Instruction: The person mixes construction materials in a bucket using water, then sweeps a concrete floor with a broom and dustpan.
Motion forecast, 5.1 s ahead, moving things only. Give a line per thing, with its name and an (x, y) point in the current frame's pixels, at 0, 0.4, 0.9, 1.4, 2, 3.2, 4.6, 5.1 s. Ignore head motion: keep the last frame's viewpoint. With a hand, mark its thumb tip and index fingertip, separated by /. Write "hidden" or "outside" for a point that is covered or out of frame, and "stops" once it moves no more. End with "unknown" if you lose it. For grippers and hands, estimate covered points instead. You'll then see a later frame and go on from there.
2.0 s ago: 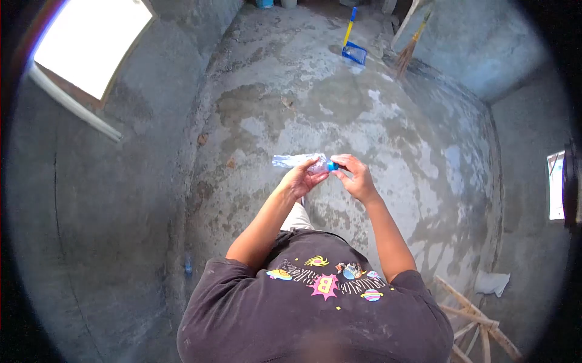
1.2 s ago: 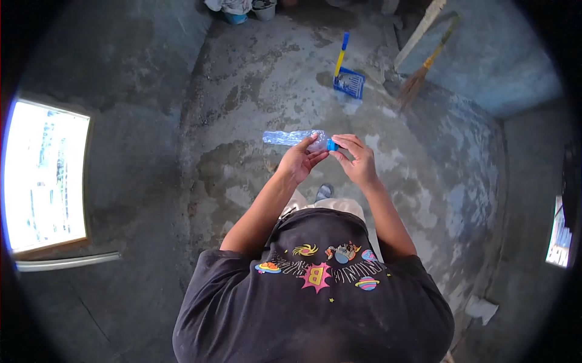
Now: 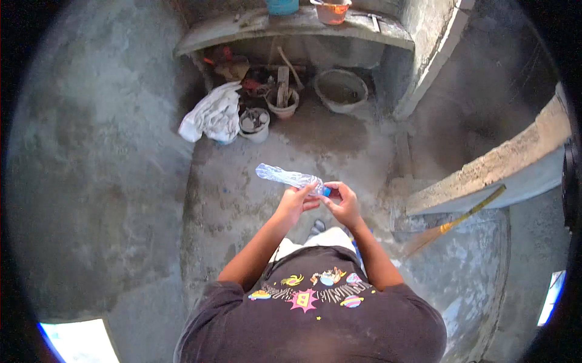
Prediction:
clear plastic bottle with blue cap: (293, 179) (342, 154) outside (305, 22) (305, 22) hidden hidden hidden
blue dustpan with yellow handle: (355, 239) (355, 239) (355, 239) (355, 239) (355, 239) (355, 239) (357, 238) (339, 230)
stick broom with yellow handle: (447, 227) (447, 227) (447, 227) (447, 227) (447, 227) (447, 227) (428, 303) (414, 294)
left hand: (311, 184)/(313, 186) (269, 137)/(277, 146) (236, 94)/(245, 97) (239, 107)/(247, 110) (251, 158)/(260, 164) (273, 292)/(282, 293) (350, 250)/(345, 247) (331, 244)/(326, 245)
right hand: (324, 198)/(327, 186) (351, 153)/(348, 157) outside (349, 118)/(353, 118) (379, 203)/(380, 204) (400, 302)/(401, 304) (428, 319)/(433, 315) (409, 302)/(420, 292)

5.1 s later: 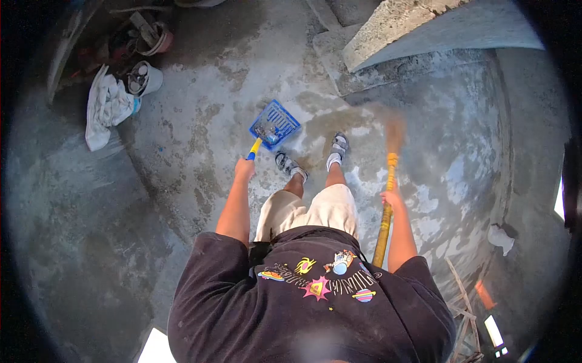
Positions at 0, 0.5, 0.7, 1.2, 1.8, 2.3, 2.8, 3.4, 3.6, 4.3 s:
blue dustpan with yellow handle: (274, 125) (261, 137) (247, 147) (245, 145) (245, 155) (240, 154) (234, 131) (234, 73) (232, 62) (236, 57)
stick broom with yellow handle: (390, 177) (321, 160) (338, 125) (298, 189) (327, 155) (300, 139) (329, 88) (321, 36) (300, 34) (305, 66)
left hand: (251, 161)/(248, 163) (229, 184)/(228, 185) (226, 183)/(224, 188) (228, 178)/(225, 180) (228, 193)/(227, 195) (218, 200)/(216, 200) (209, 171)/(206, 173) (188, 107)/(186, 109) (185, 77)/(183, 79) (204, 47)/(200, 48)
right hand: (380, 196)/(394, 179) (332, 197)/(328, 167) (335, 160)/(338, 132) (323, 217)/(308, 195) (337, 183)/(331, 159) (318, 175)/(306, 148) (333, 116)/(330, 88) (319, 50)/(320, 30) (294, 42)/(297, 27) (286, 72)/(296, 56)

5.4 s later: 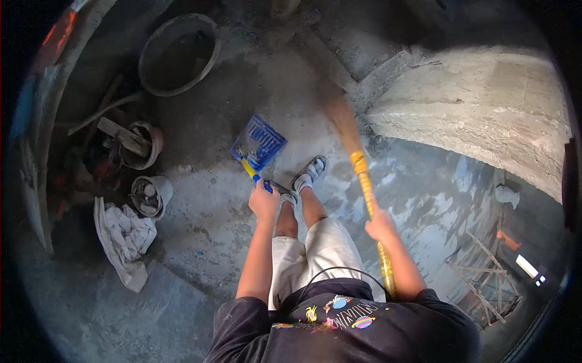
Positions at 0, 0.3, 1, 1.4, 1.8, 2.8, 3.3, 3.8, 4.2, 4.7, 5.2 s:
blue dustpan with yellow handle: (257, 144) (257, 146) (256, 158) (256, 158) (252, 162) (232, 177) (221, 168) (219, 159) (217, 155) (212, 158) (214, 163)
stick broom with yellow handle: (365, 180) (344, 186) (332, 202) (338, 218) (326, 224) (325, 199) (313, 169) (304, 58) (277, 38) (301, 42) (309, 61)
left hand: (272, 187)/(262, 182) (269, 184)/(260, 179) (250, 192)/(243, 190) (241, 197)/(234, 195) (248, 205)/(240, 202) (225, 211)/(219, 212) (228, 210)/(224, 212) (225, 203)/(220, 207) (228, 199)/(222, 203) (230, 197)/(224, 201) (234, 209)/(227, 212)
right hand: (370, 223)/(372, 193) (352, 219)/(352, 194) (345, 237)/(344, 212) (353, 263)/(350, 234) (344, 261)/(341, 235) (357, 236)/(341, 207) (342, 191)/(323, 166) (330, 79)/(309, 53) (289, 46)/(279, 36) (340, 66)/(313, 41) (332, 70)/(316, 61)

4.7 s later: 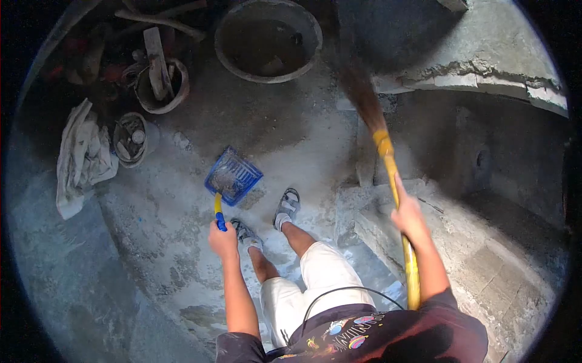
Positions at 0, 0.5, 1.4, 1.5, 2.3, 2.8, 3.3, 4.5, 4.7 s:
stick broom with yellow handle: (390, 165) (370, 165) (358, 189) (358, 207) (342, 194) (373, 175) (343, 233) (326, 293) (328, 297)
left hand: (226, 225)/(217, 222) (221, 237)/(213, 233) (219, 237)/(210, 234) (220, 237)/(211, 233) (221, 237)/(212, 234) (224, 237)/(215, 234) (223, 242)/(214, 238) (199, 303)/(201, 307) (201, 299)/(200, 302)
right hand: (398, 208)/(398, 173) (380, 188)/(374, 169) (367, 209)/(363, 185) (372, 237)/(369, 209) (353, 218)/(348, 193) (379, 212)/(380, 182) (349, 260)/(351, 234) (325, 316)/(325, 308) (328, 316)/(327, 311)

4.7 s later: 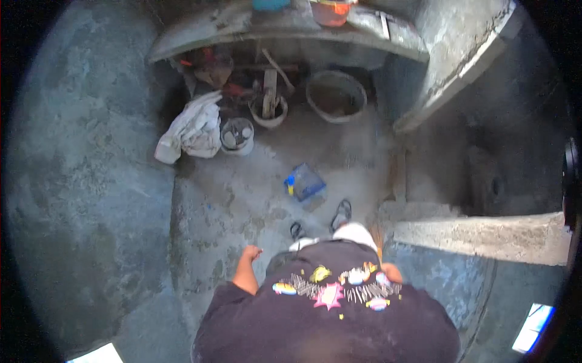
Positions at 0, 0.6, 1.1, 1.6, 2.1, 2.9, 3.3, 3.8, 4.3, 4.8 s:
stick broom with yellow handle: (377, 247) (380, 260) (388, 301) (404, 302) (417, 281) hidden (507, 235) (465, 287) (537, 306) hidden
left hand: (262, 250)/(258, 255) (275, 256)/(272, 262) (291, 298)/(284, 300) (262, 320)/(259, 323) (257, 354)/(258, 356) (255, 334)/(258, 335) (251, 351)/(255, 350) (244, 337)/(247, 339) (238, 319)/(242, 322) (263, 351)/(262, 348)
right hand: (378, 271)/(376, 268) (384, 293)/(383, 292) (386, 318)/(386, 319) (410, 308)/(415, 303) (445, 296)/(451, 293) unknown

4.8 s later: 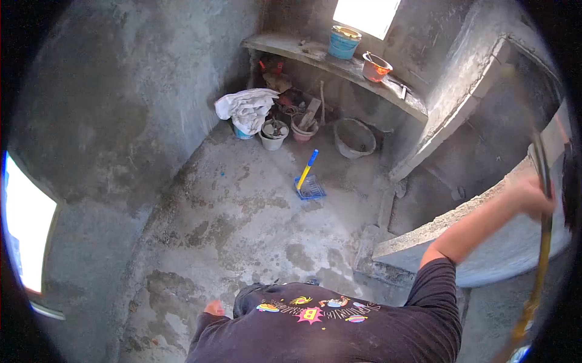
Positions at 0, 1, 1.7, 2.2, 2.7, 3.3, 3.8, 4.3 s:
stick broom with yellow handle: (544, 250) (429, 288) (505, 121) (538, 270) (548, 189) (364, 256) (344, 307) (354, 302)
left hand: (221, 305)/(221, 304) (206, 289)/(207, 297) (209, 236)/(210, 243) (217, 298)/(216, 302) (214, 275)/(217, 281) (219, 316)/(220, 321) (211, 259)/(207, 268) (251, 243)/(247, 248)
right hand: (552, 196)/(551, 198) (428, 262)/(430, 259) (505, 175)/(511, 173) (548, 232)/(546, 230) (536, 150)/(535, 153) (360, 287)/(364, 288) (335, 330)/(338, 332) (352, 327)/(354, 329)

